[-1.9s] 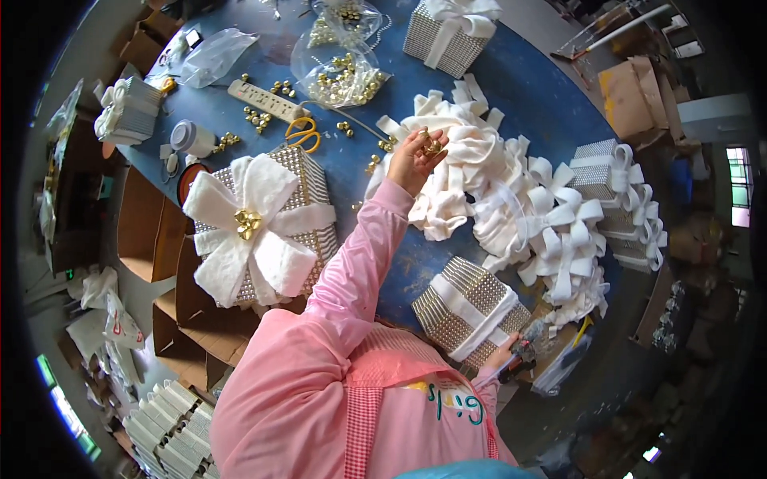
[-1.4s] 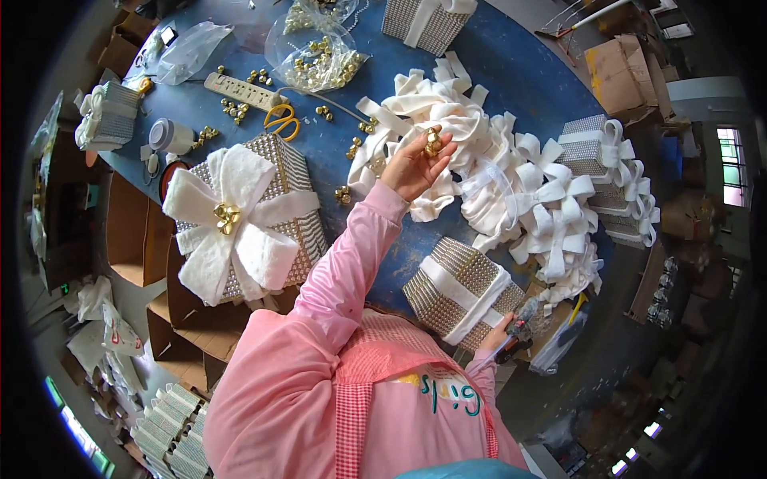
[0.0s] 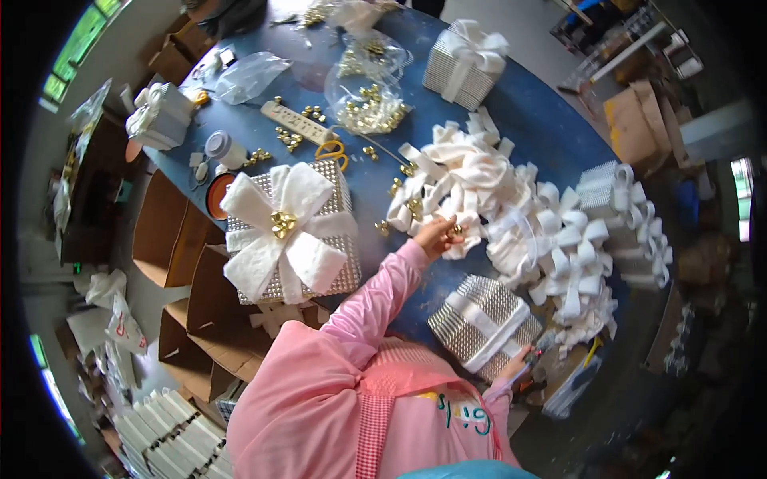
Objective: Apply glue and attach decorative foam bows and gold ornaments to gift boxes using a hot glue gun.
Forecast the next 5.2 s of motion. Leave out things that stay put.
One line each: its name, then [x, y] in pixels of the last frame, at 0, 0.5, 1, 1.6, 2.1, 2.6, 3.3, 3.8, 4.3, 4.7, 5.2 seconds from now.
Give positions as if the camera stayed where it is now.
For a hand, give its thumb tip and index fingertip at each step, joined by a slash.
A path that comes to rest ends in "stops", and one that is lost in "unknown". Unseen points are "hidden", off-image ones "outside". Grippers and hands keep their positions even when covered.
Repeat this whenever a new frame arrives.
gold bell cluster: [455, 230] [460, 272] [419, 279] [415, 254] [433, 229] stops
small hot glue gun: [538, 348] [539, 340] [542, 356] [541, 381] [533, 384] [541, 402] [552, 406] [555, 396] [562, 389] [557, 383] [557, 383]
white foam bow: [576, 241] [576, 241] [576, 241] [576, 241] [576, 241] [576, 241] [576, 241] [576, 241] [565, 265] [562, 259] [589, 303]
left hand: [453, 219]/[455, 222] [448, 249]/[448, 253] [411, 255]/[412, 256] [405, 239]/[401, 234] [415, 278]/[415, 280] [540, 304]/[559, 301] [530, 376]/[535, 371] [548, 274]/[546, 262] [551, 268]/[550, 252] [553, 266]/[545, 252] [576, 299]/[572, 293]
right hand: [529, 345]/[530, 348] [528, 335]/[528, 337] [530, 354]/[527, 350] [530, 378]/[526, 375] [514, 382]/[518, 379] [530, 400]/[523, 396] [539, 405]/[533, 403] [542, 400]/[538, 394] [554, 390]/[546, 388] [538, 393]/[536, 392] [523, 377]/[518, 374]

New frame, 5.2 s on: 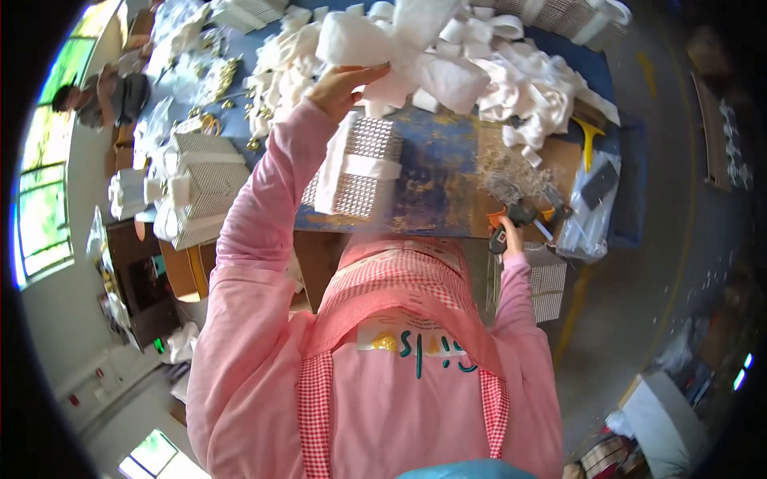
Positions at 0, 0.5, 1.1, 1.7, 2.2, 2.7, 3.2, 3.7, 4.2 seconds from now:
large hot glue gun with orange trigger: [513, 205] [383, 175] [320, 168] [315, 172] [312, 175] [315, 173] [315, 173] [373, 169] [401, 179]
white foam bow: [403, 57] [241, 152] [242, 184] [243, 186] [244, 189] [244, 188] [239, 177] [334, 158] [326, 157]
left hand: [382, 67]/[387, 67] [242, 164]/[245, 156] [250, 194]/[253, 187] [251, 194]/[253, 186] [252, 198]/[254, 190] [251, 196]/[254, 190] [245, 187]/[247, 178] [336, 159]/[334, 153] [311, 176]/[306, 172]
right hand: [501, 217]/[498, 217] [431, 204]/[429, 194] [376, 188]/[389, 185] [374, 190]/[387, 187] [371, 192]/[383, 193] [373, 192]/[385, 193] [379, 192]/[381, 191] [406, 184]/[410, 174] [431, 198]/[437, 185]

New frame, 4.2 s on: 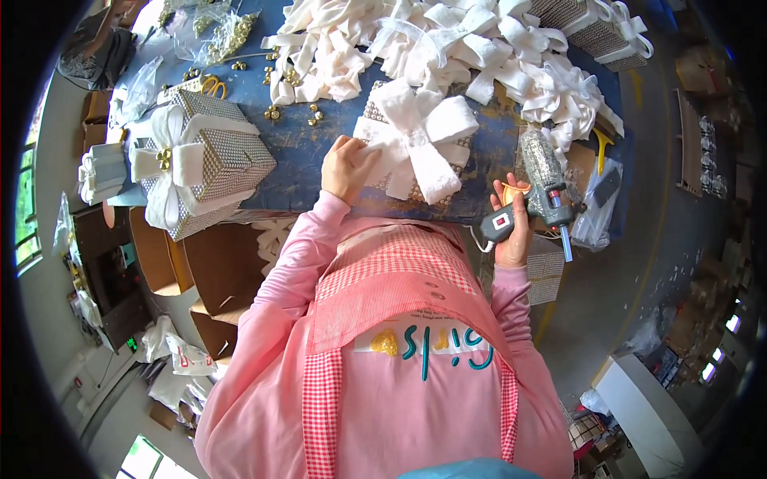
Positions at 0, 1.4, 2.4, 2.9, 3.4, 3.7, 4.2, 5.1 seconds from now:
large hot glue gun with orange trigger: [546, 183] [530, 171] [461, 155] [465, 160] [478, 166] [556, 196] [549, 203] [522, 206]
left hand: [379, 156]/[368, 150] [421, 155]/[410, 127] [422, 160]/[412, 126] [420, 158]/[409, 125] [425, 159]/[416, 126] [404, 154]/[399, 125] [313, 185]/[313, 181] [323, 118]/[320, 111]
right hand: [521, 195]/[520, 183] [516, 194]/[507, 181] [468, 176]/[469, 192] [467, 184]/[471, 191] [488, 186]/[476, 194] [546, 212]/[531, 205] [542, 203]/[536, 203] [507, 266]/[508, 262]

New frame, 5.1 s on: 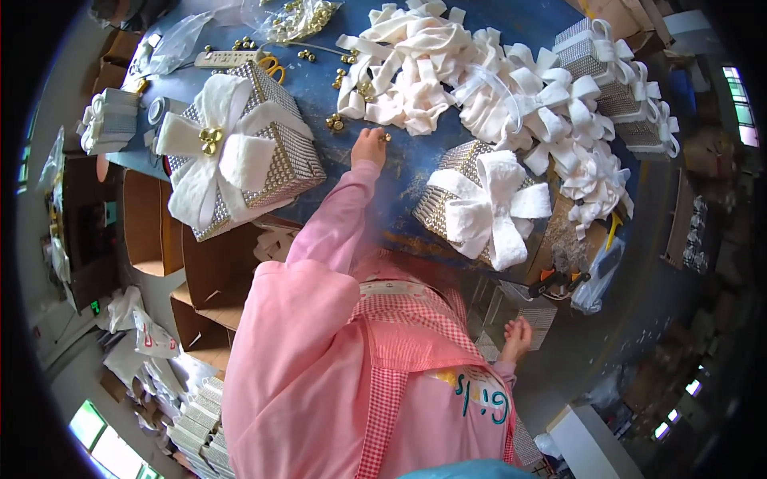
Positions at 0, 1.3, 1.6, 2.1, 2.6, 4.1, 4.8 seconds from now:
gold bell cluster: [385, 138] [425, 258] [424, 251] [434, 258] [434, 261] [515, 208] [516, 214]
left hand: [383, 142]/[382, 133] [421, 237]/[436, 227] [418, 231]/[434, 221] [429, 238]/[438, 227] [429, 234]/[442, 230] [506, 197]/[503, 188] [498, 193]/[503, 185]
right hand: [521, 321]/[522, 316] [441, 245]/[434, 226] [447, 243]/[445, 223] [454, 246]/[455, 234] [452, 251]/[453, 239] [509, 215]/[519, 207] [503, 218]/[511, 214]

